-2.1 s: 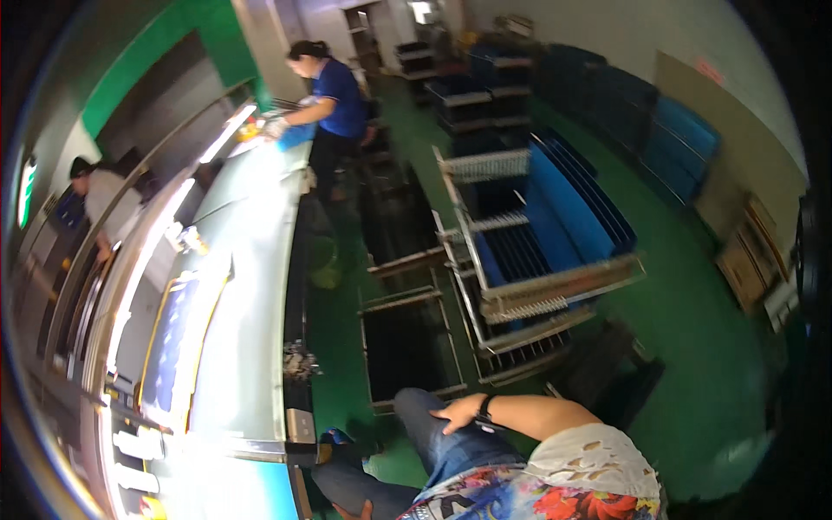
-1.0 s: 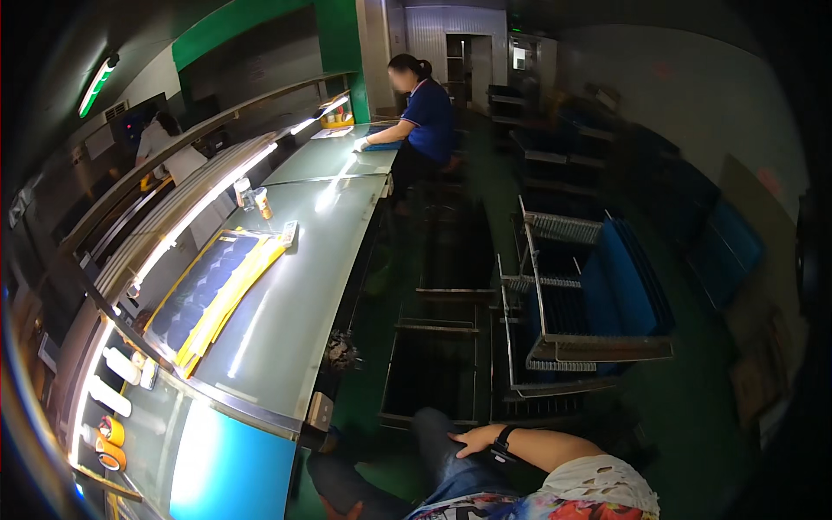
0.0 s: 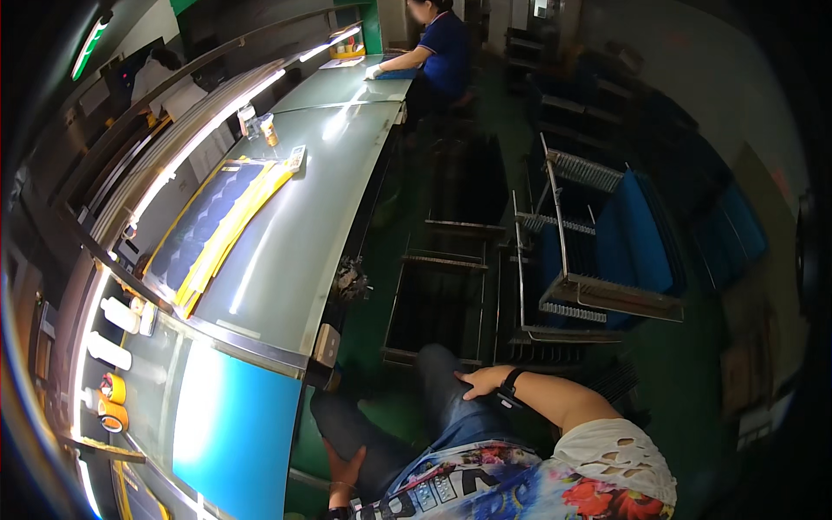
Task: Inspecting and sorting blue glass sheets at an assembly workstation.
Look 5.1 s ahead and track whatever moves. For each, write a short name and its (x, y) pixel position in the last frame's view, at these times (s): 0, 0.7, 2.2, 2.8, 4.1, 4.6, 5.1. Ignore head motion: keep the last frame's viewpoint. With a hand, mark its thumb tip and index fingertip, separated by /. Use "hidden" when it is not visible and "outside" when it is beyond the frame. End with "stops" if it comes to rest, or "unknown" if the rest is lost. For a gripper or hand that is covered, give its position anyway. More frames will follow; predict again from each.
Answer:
left hand: (363, 450)/(326, 441) (347, 478)/(312, 475) (343, 485)/(312, 481) (341, 478)/(308, 473) (359, 459)/(347, 459) (362, 459)/(357, 451) (363, 457)/(330, 451)
right hand: (464, 400)/(454, 372) (465, 426)/(468, 410) (471, 430)/(471, 416) (472, 429)/(470, 411) (448, 409)/(452, 387) (445, 404)/(453, 382) (447, 407)/(458, 384)

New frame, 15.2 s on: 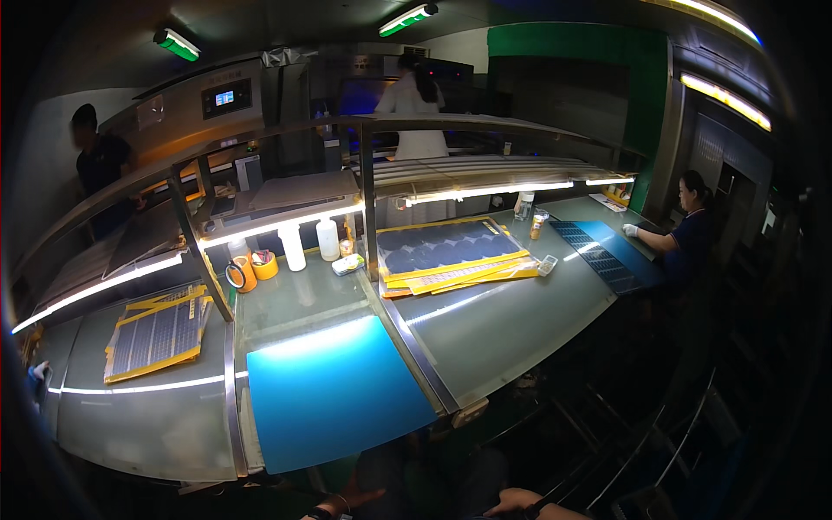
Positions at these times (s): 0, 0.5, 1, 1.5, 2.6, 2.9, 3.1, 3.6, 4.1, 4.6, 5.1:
right hand: (485, 517)/(504, 508) (484, 516)/(505, 508) (483, 517)/(506, 509) (483, 515)/(506, 510) (481, 515)/(502, 506) (483, 515)/(508, 510) (483, 515)/(507, 509) (483, 515)/(506, 511) (498, 507)/(513, 501) (543, 257)/(546, 247) (424, 205)/(426, 174)

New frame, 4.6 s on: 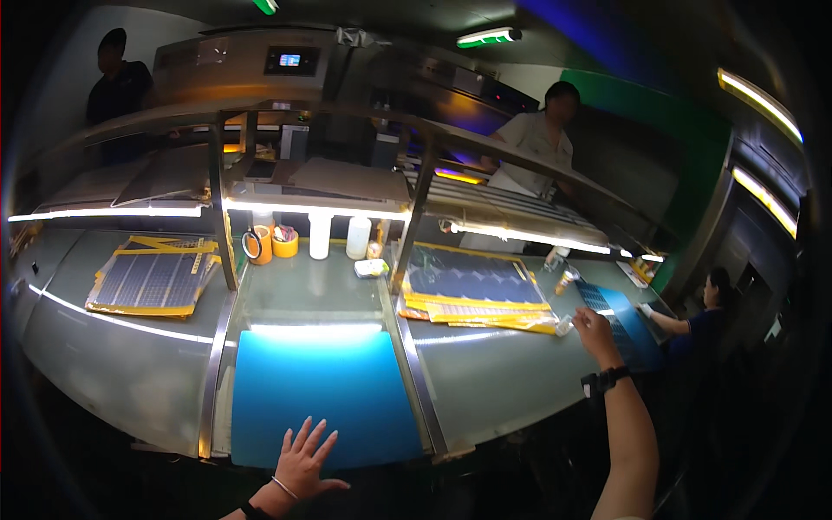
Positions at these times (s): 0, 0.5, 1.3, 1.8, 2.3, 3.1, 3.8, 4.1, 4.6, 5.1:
blue sheet: hidden (470, 205) (506, 364) (491, 393) stops
transparent film with black grid pattern: hidden (469, 201) (505, 361) (491, 391) (492, 375) (396, 414) (317, 408) (319, 408) stops
left hand: (346, 481)/(334, 436) (307, 476)/(325, 454) (366, 439)/(380, 398) (437, 439)/(448, 410) (471, 451)/(474, 420) (338, 380)/(342, 381) (240, 347)/(244, 347) (244, 343)/(249, 343) (253, 352)/(242, 347) (256, 350)/(254, 338)
right hand: (572, 320)/(577, 311) (469, 232)/(481, 201) (527, 418)/(510, 399) (472, 467)/(476, 462) (528, 405)/(527, 406) (499, 461)/(497, 451) (420, 478)/(426, 478) (420, 480)/(426, 480) (428, 479)/(433, 479) (429, 480)/(434, 481)

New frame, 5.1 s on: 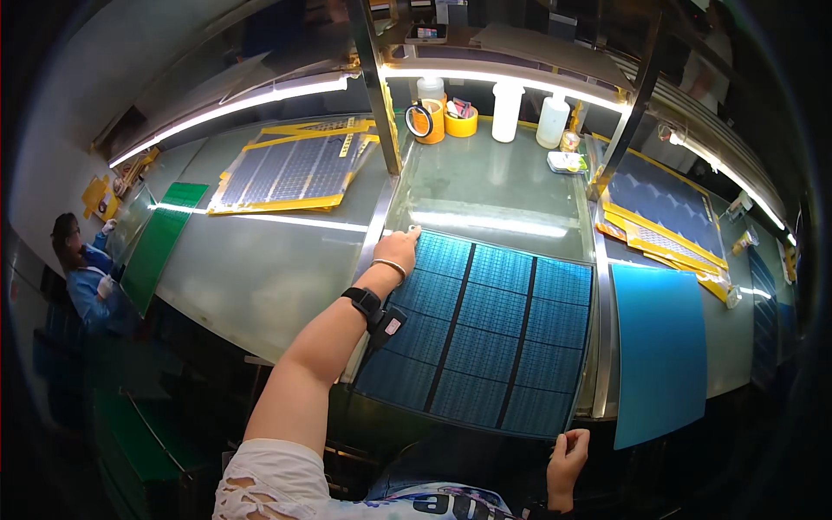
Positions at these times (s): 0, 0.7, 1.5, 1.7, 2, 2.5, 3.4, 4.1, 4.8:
blue sheet: (484, 333) (483, 329) (486, 337) (480, 345) (499, 350) hidden hidden hidden hidden
blue sheet: (660, 348) (660, 348) (660, 348) (660, 348) (660, 348) (660, 348) (653, 352) (629, 425) hidden
transparent film with black grid pattern: (484, 333) (483, 329) (487, 334) (481, 342) (500, 346) (774, 109) hidden hidden hidden
left hand: (417, 246)/(417, 232) (422, 253)/(414, 230) (384, 393)/(367, 357) (350, 388)/(350, 389) (372, 369)/(377, 379) (501, 397)/(507, 339) (450, 408)/(466, 353) (476, 411)/(493, 369) (499, 382)/(508, 376)
right hand: (562, 437)/(566, 439) (567, 292)/(585, 265) (583, 417)/(569, 413) (576, 406)/(563, 402) (577, 439)/(570, 425) (799, 275)/(797, 260) (697, 389)/(702, 399) (616, 496)/(614, 486) unknown

